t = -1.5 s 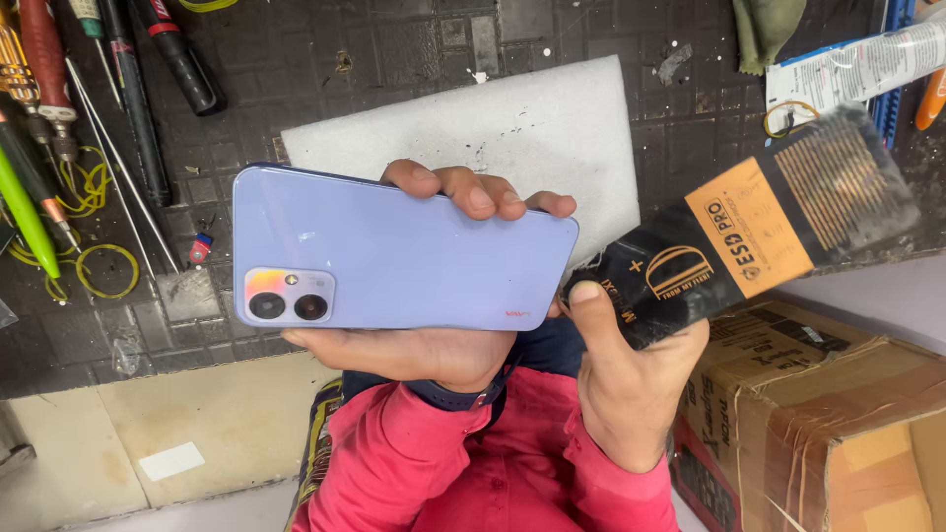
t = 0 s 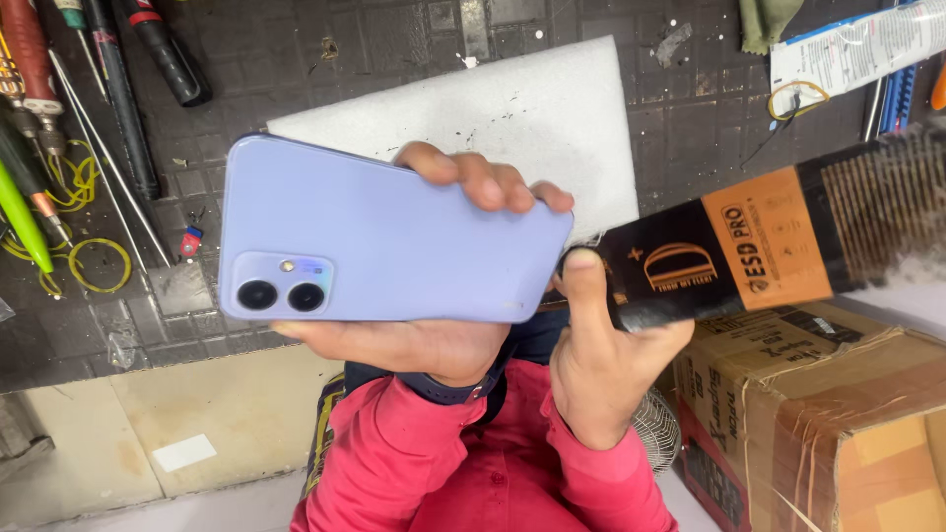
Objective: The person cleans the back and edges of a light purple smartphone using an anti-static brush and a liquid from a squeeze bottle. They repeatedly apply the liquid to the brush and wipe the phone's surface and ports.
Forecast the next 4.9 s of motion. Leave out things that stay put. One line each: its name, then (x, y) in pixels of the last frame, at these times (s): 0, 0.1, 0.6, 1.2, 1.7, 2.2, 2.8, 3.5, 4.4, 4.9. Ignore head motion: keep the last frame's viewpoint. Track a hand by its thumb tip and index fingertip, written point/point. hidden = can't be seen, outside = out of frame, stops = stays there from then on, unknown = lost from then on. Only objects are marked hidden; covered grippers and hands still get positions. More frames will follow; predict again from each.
light purple smartphone: (396, 236) (399, 240) (400, 255) (399, 254) (395, 253) (391, 248) (391, 241) (382, 240) (392, 240) (387, 249)
black and orange ESD Pro plastic sheet: (761, 239) (767, 229) (767, 247) (761, 238) (755, 241) (749, 230) (763, 215) (740, 192) (760, 229) (749, 203)
left hand: (277, 332)/(442, 218) (281, 335)/(444, 218) (296, 362)/(442, 223) (298, 364)/(447, 225) (311, 370)/(448, 229) (281, 346)/(432, 218) (268, 329)/(430, 214) (264, 330)/(429, 213) (276, 327)/(435, 216) (282, 352)/(434, 219)
right hand: (582, 252)/(599, 261) (584, 256)/(604, 253) (584, 265)/(611, 262) (578, 261)/(601, 266) (576, 258)/(602, 256) (572, 259)/(593, 257) (586, 241)/(598, 245) (576, 244)/(595, 233) (586, 257)/(598, 258) (583, 249)/(601, 243)

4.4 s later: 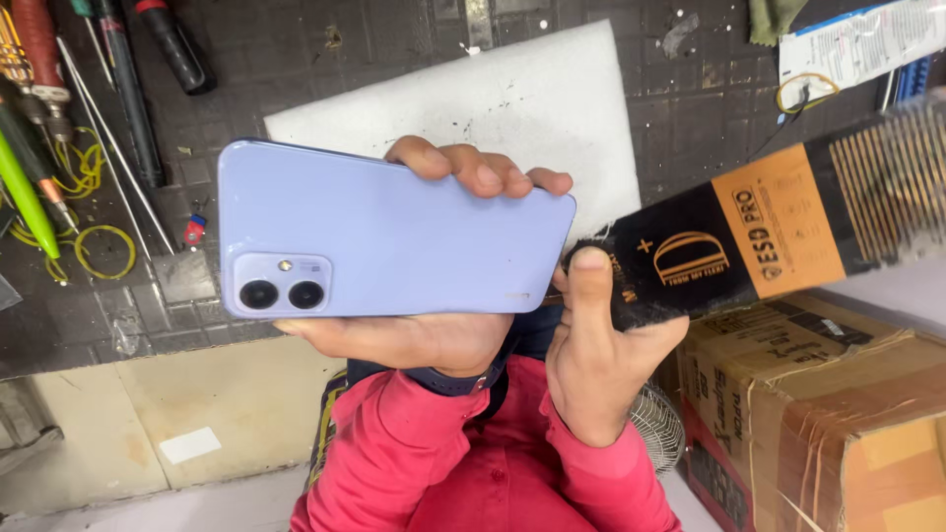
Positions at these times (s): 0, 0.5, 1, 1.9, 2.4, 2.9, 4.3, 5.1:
light purple smartphone: (395, 236) (390, 246) (382, 234) (386, 222) (387, 220) (387, 220) (382, 227) (379, 224)
black and orange ESD Pro plastic sheet: (769, 225) (757, 198) (753, 202) (698, 197) (708, 191) (710, 177) (717, 179) (703, 176)
left hand: (279, 324)/(438, 213) (285, 348)/(437, 216) (263, 318)/(425, 205) (258, 290)/(421, 199) (259, 289)/(425, 198) (259, 295)/(430, 201) stops
right hand: (591, 254)/(603, 255) (587, 246)/(606, 240) (579, 249)/(597, 242) (562, 278)/(558, 278) (567, 270)/(570, 266) (569, 262)/(574, 253) (566, 259)/(577, 242) (560, 250)/(563, 253)

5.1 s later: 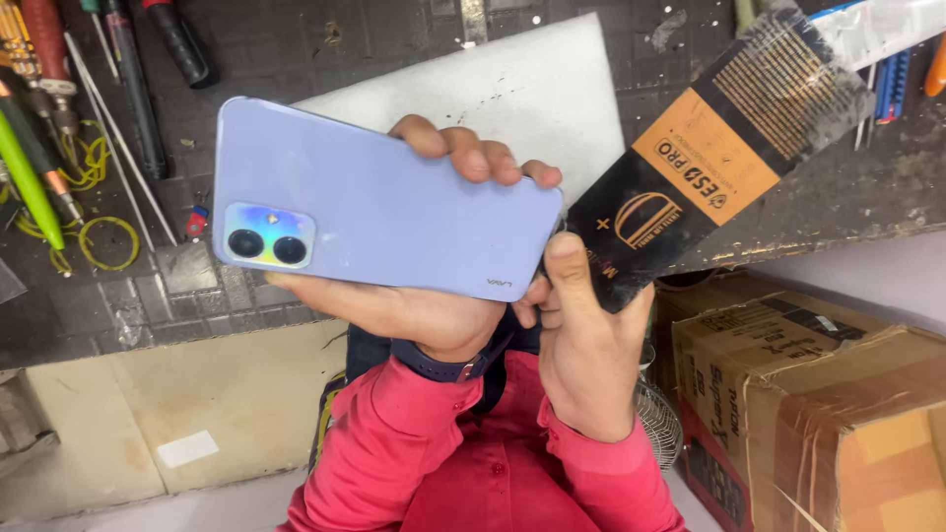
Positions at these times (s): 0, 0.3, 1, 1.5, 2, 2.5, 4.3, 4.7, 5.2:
light purple smartphone: (387, 204) (388, 199) (392, 212) (389, 218) (391, 211) (391, 208) (397, 211) (406, 206) (407, 203)
black and orange ESD Pro plastic sheet: (707, 160) (678, 161) (674, 137) (668, 118) (645, 106) (646, 97) (658, 115) (618, 134) (689, 139)
white squeeze bottle: hidden hidden outside outside (925, 72) (875, 112) hidden hidden hidden
left hand: (264, 274)/(436, 184) (269, 255)/(413, 140) (282, 245)/(398, 133) (309, 238)/(398, 146) (346, 225)/(407, 144) (347, 217)/(408, 141) (364, 223)/(416, 147) (372, 222)/(427, 153) (373, 226)/(427, 153)
right hand: (565, 234)/(568, 238) (559, 245)/(552, 240) (877, 182)/(849, 144) outside (858, 116)/(872, 113) (810, 133)/(813, 156) outside (744, 187)/(762, 138) (700, 264)/(641, 206)

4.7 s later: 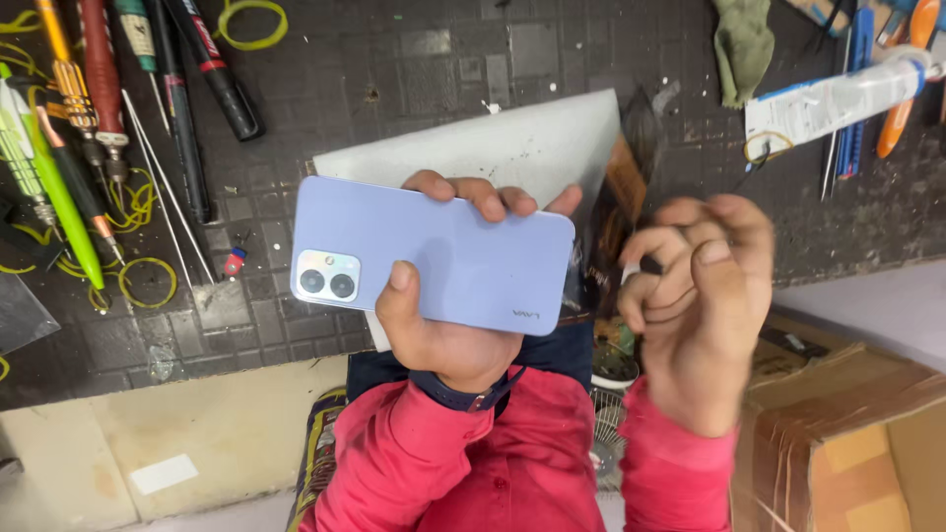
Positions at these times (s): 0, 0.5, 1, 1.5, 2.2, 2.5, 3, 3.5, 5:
black and orange ESD Pro plastic sheet: (621, 204) (673, 202) (686, 209) (746, 251) (762, 321) (764, 286) (756, 267) (768, 297) (733, 252)
left hand: (403, 272)/(450, 209) (404, 276)/(450, 209) (425, 281)/(475, 218) (436, 284)/(475, 222) (436, 291)/(480, 230) (432, 292)/(478, 227) (438, 288)/(491, 228) (435, 290)/(480, 232) (450, 292)/(487, 238)
right hand: (721, 247)/(733, 204) (685, 311)/(632, 257) (606, 303)/(607, 266) (594, 299)/(584, 319) (597, 297)/(570, 317) (600, 291)/(581, 298) (598, 285)/(582, 288) (615, 307)/(608, 297) (586, 305)/(597, 303)

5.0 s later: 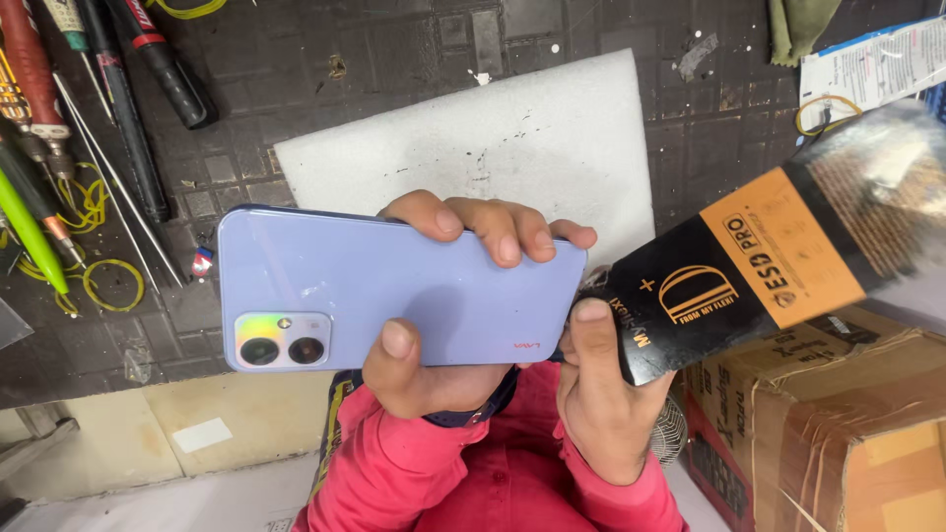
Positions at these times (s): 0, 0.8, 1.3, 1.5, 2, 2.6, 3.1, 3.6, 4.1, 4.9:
black and orange ESD Pro plastic sheet: (772, 251) (781, 298) (789, 271) (778, 244) (776, 241) (774, 230) (782, 223) (776, 212) (765, 215) (754, 191)
left hand: (401, 333)/(454, 256) (393, 328)/(452, 242) (404, 333)/(462, 249) (403, 334)/(460, 249) (399, 332)/(462, 247) (386, 328)/(456, 253) (387, 332)/(458, 246) (389, 327)/(459, 251) (377, 331)/(450, 251) (387, 328)/(462, 255)
right hand: (588, 309)/(602, 306) (589, 317)/(587, 311) (594, 310)/(605, 309) (595, 308)/(601, 308) (593, 301)/(599, 304) (590, 294)/(585, 298) (598, 289)/(590, 275) (597, 285)/(587, 293) (582, 294)/(576, 295) (595, 276)/(579, 291)

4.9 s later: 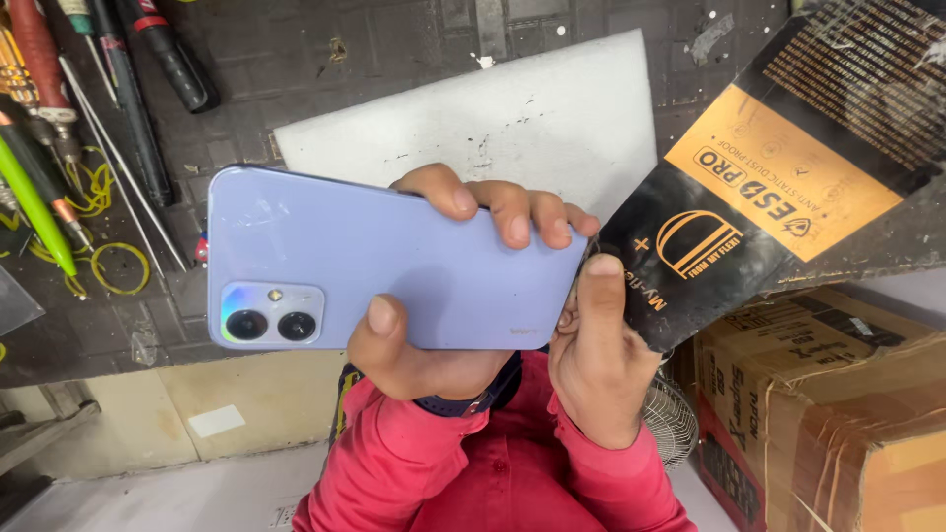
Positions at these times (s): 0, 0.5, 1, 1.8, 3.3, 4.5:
light purple smartphone: (395, 265) (396, 263) (392, 255) (370, 279) (638, 348) (588, 272)
black and orange ESD Pro plastic sheet: (772, 183) (762, 172) (745, 202) (650, 279) hidden outside
white foam pad: (476, 154) (476, 154) (476, 154) (476, 154) (438, 270) (410, 257)
left hand: (382, 315)/(463, 243) (392, 311)/(470, 242) (372, 301)/(453, 224) (374, 311)/(421, 220) (565, 409)/(513, 322) (591, 280)/(609, 319)
right hand: (602, 270)/(585, 285) (605, 263)/(583, 286) (587, 287)/(586, 291) (547, 329)/(548, 316) (872, 472)/outside (726, 414)/(760, 304)

